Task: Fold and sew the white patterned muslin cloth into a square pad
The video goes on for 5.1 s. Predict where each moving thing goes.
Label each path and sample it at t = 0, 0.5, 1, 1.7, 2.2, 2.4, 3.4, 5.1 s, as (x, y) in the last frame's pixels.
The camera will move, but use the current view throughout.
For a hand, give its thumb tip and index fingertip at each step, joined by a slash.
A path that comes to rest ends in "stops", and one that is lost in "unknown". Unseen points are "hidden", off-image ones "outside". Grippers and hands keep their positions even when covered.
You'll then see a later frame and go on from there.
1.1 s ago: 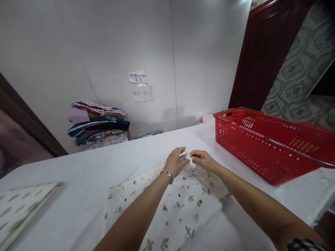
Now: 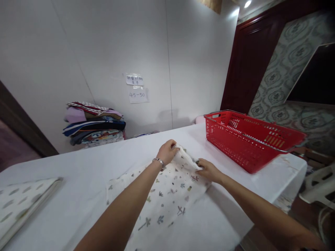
white muslin cloth with small plant prints: (166, 194) (167, 190) (169, 189) (172, 189) (167, 189) (166, 190) (164, 192) (164, 178)
left hand: (177, 149)/(176, 148) (175, 142)/(174, 141) (181, 142)/(181, 142) (174, 152)/(171, 147) (153, 170)/(149, 164) (148, 172)/(145, 169) (140, 170)/(135, 168) unknown
right hand: (198, 172)/(197, 170) (212, 178)/(214, 180) (212, 173)/(216, 179) (184, 146)/(184, 145) (187, 148)/(187, 146) (187, 150)/(187, 146) (183, 147)/(181, 143) (201, 170)/(205, 169)

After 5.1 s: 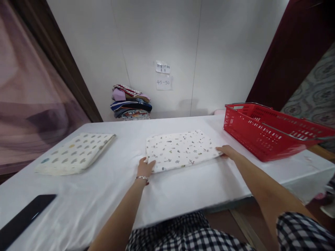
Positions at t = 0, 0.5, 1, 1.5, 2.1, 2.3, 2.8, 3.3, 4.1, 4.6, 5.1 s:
white muslin cloth with small plant prints: (181, 150) (177, 158) (175, 157) stops
right hand: (214, 147)/(218, 149) (217, 166)/(219, 161) (187, 169)/(187, 160) (182, 156)/(183, 149) (190, 143)/(192, 139) (192, 141)/(195, 137) (190, 141)/(193, 137) (169, 144)/(172, 138) (178, 166)/(178, 156) (204, 166)/(205, 159) (223, 165)/(222, 161)

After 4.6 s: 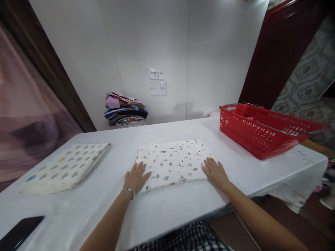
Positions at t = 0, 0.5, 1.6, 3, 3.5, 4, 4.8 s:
left hand: (149, 172)/(146, 165) (138, 183)/(130, 179) (137, 187)/(133, 181) (156, 171)/(149, 164) (155, 168)/(149, 161) unknown
right hand: (205, 169)/(205, 162) (224, 166)/(222, 162) (222, 172)/(221, 165) (179, 174)/(179, 165) (166, 164)/(167, 155) (162, 153)/(164, 147) (185, 147)/(188, 142)

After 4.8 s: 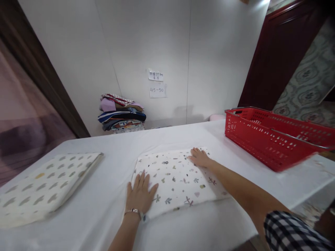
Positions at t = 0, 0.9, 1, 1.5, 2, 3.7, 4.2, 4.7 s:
left hand: (155, 185)/(148, 175) (153, 186)/(147, 177) (150, 190)/(143, 180) (132, 206)/(125, 198) (134, 202)/(130, 205) (130, 186)/(127, 187) unknown
right hand: (190, 157)/(192, 151) (217, 172)/(216, 164) (219, 174)/(218, 166) (228, 186)/(227, 175) (229, 182)/(230, 172) (217, 165)/(219, 161) unknown

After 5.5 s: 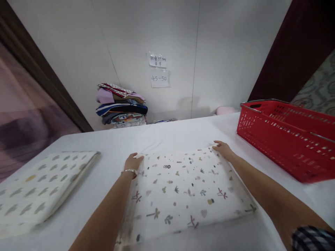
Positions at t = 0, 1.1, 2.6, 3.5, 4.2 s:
right hand: (212, 147)/(214, 142) (212, 150)/(213, 146) (200, 154)/(197, 145) (206, 161)/(206, 152) (220, 189)/(217, 177)

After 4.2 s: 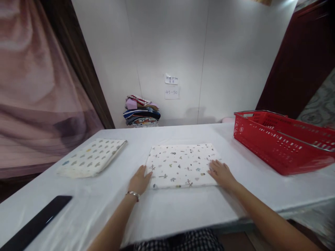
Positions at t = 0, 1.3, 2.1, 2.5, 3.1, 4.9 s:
left hand: (151, 172)/(147, 166) (143, 182)/(141, 188) (163, 181)/(158, 171) (161, 172)/(156, 166) (159, 171)/(154, 165) unknown
right hand: (211, 170)/(210, 163) (185, 190)/(181, 180) (211, 188)/(208, 178) (218, 183)/(216, 174) (209, 180)/(208, 171) (183, 169)/(182, 160)

